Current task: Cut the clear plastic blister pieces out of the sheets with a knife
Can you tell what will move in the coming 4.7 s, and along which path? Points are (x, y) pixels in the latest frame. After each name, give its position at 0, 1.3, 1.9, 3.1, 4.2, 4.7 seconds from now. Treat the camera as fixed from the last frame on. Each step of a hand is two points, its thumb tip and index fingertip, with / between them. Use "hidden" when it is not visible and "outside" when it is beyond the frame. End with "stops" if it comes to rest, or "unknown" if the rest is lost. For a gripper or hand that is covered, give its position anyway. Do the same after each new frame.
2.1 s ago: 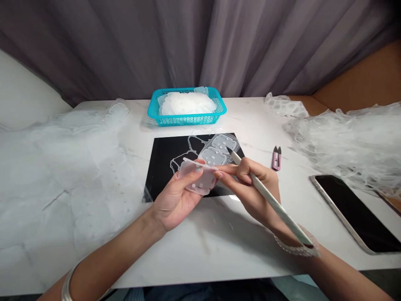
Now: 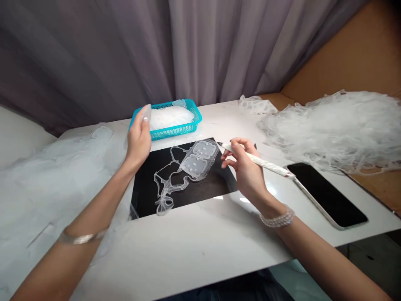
white pen-shaped craft knife: (257, 161) (218, 170) (218, 172) (211, 184) (258, 110) (243, 128)
partly cut clear blister sheet: (185, 170) (182, 175) (182, 175) (175, 173) (189, 162) (181, 176)
clear plastic blister piece: (194, 166) (194, 166) (194, 166) (194, 166) (221, 126) (203, 137)
right hand: (231, 142)/(232, 143) (195, 167)/(193, 167) (194, 168)/(193, 169) (190, 176)/(188, 178) (233, 113)/(228, 111) (210, 129)/(204, 124)

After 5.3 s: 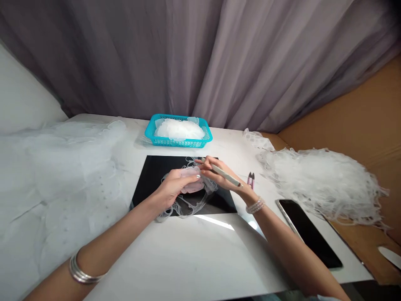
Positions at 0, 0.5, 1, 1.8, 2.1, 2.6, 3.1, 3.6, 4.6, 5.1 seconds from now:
white pen-shaped craft knife: (221, 173) (224, 180) (231, 182) (217, 202) (238, 181) (254, 168) (245, 187) (235, 207) (237, 223) (231, 232)
partly cut clear blister sheet: (193, 194) (190, 190) (188, 199) (188, 199) (188, 199) (188, 199) (202, 185) (195, 182) (191, 182) (193, 180)
clear plastic blister piece: (191, 179) (175, 168) (187, 172) (188, 174) (189, 174) (169, 121) hidden hidden hidden hidden
left hand: (203, 174)/(202, 173) (180, 160)/(180, 159) (188, 162)/(192, 162) (173, 159)/(193, 164) (172, 158)/(193, 160) (175, 128)/(177, 117) (208, 217)/(210, 198) (208, 214)/(210, 198) (205, 215)/(210, 202) (202, 215)/(207, 201)
right hand: (202, 169)/(211, 171) (210, 170)/(216, 172) (202, 171)/(221, 172) (199, 182)/(210, 191) (217, 161)/(227, 173) (242, 148)/(237, 158) (221, 174)/(219, 172) (212, 194)/(209, 199) (213, 203)/(208, 203) (212, 202)/(199, 193)

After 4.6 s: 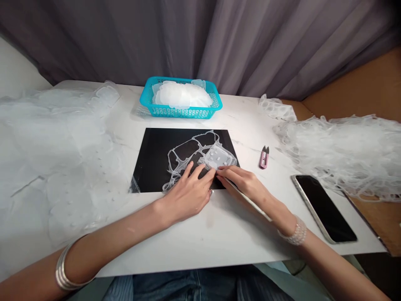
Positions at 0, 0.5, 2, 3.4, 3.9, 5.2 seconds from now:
white pen-shaped craft knife: (247, 199) (240, 207) (256, 158) (258, 139) (261, 141) (232, 148)
partly cut clear blister sheet: (195, 157) (198, 154) (209, 165) (205, 178) (205, 178) (204, 165)
clear plastic blister piece: (218, 158) (218, 158) (207, 171) (208, 156) (214, 152) hidden
left hand: (212, 191)/(217, 177) (209, 190)/(213, 176) (217, 164)/(216, 144) (199, 144)/(198, 124) (196, 143)/(194, 127) (185, 81)/(182, 61)
right hand: (221, 178)/(215, 179) (219, 178)/(205, 169) (234, 144)/(228, 161) (224, 150)/(222, 154) (229, 147)/(229, 153) (233, 148)/(230, 139)

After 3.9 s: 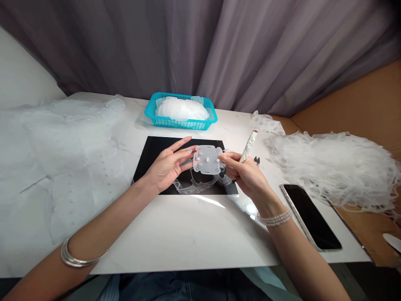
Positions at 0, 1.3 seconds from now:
white pen-shaped craft knife: (247, 150) (224, 157)
partly cut clear blister sheet: (199, 181) (199, 171)
left hand: (192, 150)/(191, 137) (185, 98)/(183, 83)
right hand: (220, 155)/(221, 160) (225, 157)/(223, 149)

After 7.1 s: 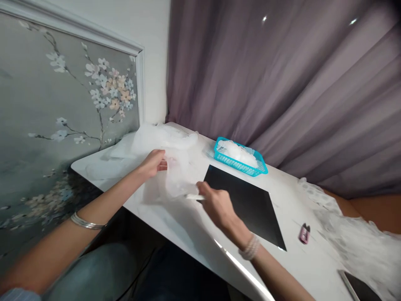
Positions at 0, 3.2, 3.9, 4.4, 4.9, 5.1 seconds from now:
white pen-shaped craft knife: (197, 197) hidden (306, 205) (328, 213) (301, 202) (277, 198)
full clear blister sheet: (179, 171) (234, 213) (234, 213) (228, 214) (225, 209) (226, 209)
clear plastic blister piece: hidden (266, 207) (266, 207) (265, 205) (257, 193) (254, 190)

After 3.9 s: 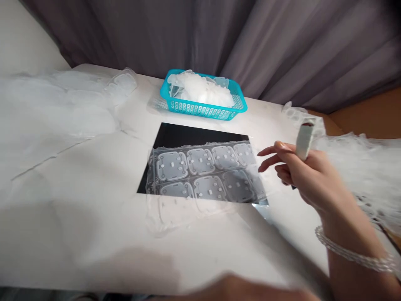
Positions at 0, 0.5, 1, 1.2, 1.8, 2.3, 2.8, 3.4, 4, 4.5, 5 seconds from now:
white pen-shaped craft knife: (303, 149) (340, 153) (294, 144) (258, 147) (247, 149) (238, 164) (257, 150) (339, 135) (292, 161) (265, 164) (278, 170)
full clear blister sheet: (202, 180) (198, 182) (191, 180) stops
clear plastic blister piece: (245, 154) (243, 154) (231, 144) (228, 141) (228, 139) (228, 139) (232, 137) (262, 129) (235, 151) stops
right hand: (272, 142)/(261, 157) (354, 129)/(281, 141) (260, 129)/(251, 134) (233, 137)/(227, 144) (227, 141)/(226, 151) (224, 147)/(219, 148) (240, 139)/(230, 134) (298, 116)/(276, 112) (257, 148)/(281, 148) (258, 147)/(267, 150) (253, 152)/(270, 152)

